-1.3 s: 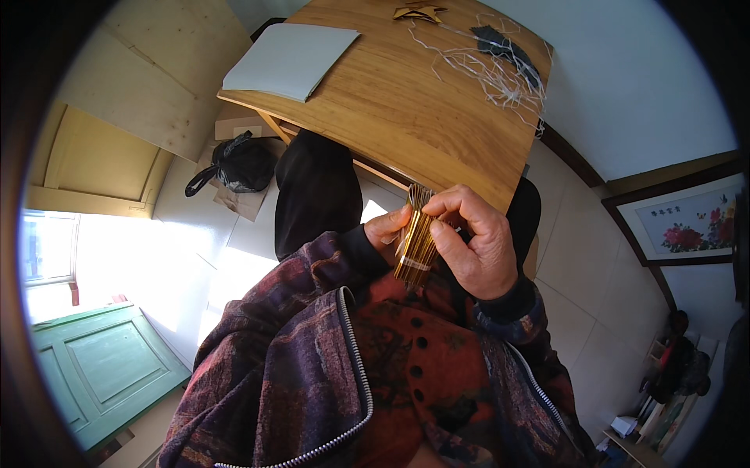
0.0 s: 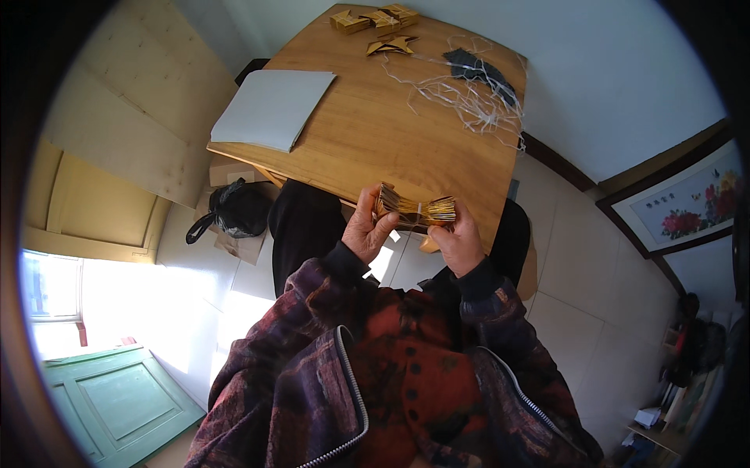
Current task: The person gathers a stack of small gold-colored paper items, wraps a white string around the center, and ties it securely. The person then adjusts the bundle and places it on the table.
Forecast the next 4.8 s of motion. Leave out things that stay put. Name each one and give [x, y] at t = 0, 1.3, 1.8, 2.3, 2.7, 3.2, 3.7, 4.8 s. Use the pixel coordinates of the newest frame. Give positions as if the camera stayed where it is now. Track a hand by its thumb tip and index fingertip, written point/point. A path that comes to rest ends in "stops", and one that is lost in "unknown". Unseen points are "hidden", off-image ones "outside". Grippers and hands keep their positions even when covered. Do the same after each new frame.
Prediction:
tied bundle of gold folded papers: [417, 209] [418, 180] [419, 179] [419, 182] [419, 180] [404, 179] [437, 199] [427, 171]
left hand: [397, 216]/[389, 187] [394, 163]/[389, 150] unknown
right hand: [431, 226]/[433, 208] [434, 204]/[445, 160] [428, 202]/[444, 156] [427, 203]/[441, 161] [437, 202]/[451, 160] [418, 187]/[411, 167] [419, 216]/[427, 189] [417, 188]/[412, 177]

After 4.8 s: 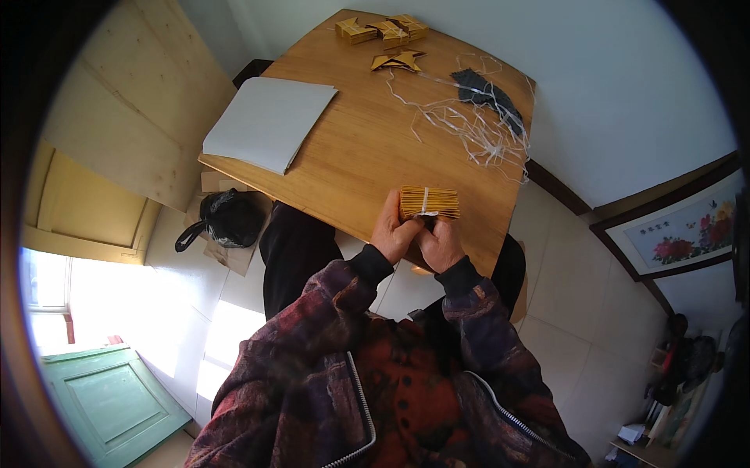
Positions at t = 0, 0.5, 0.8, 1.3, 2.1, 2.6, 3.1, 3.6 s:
left hand: [418, 221]/[420, 194] [419, 224]/[421, 195] [423, 223]/[419, 199] [424, 218]/[416, 200] [402, 212]/[397, 190] [403, 194]/[402, 185] [401, 190]/[403, 183] [402, 188]/[401, 184]
right hand: [416, 221]/[411, 209] [419, 228]/[415, 212] [458, 234]/[460, 191] [426, 224]/[420, 180] [435, 224]/[427, 183] stops

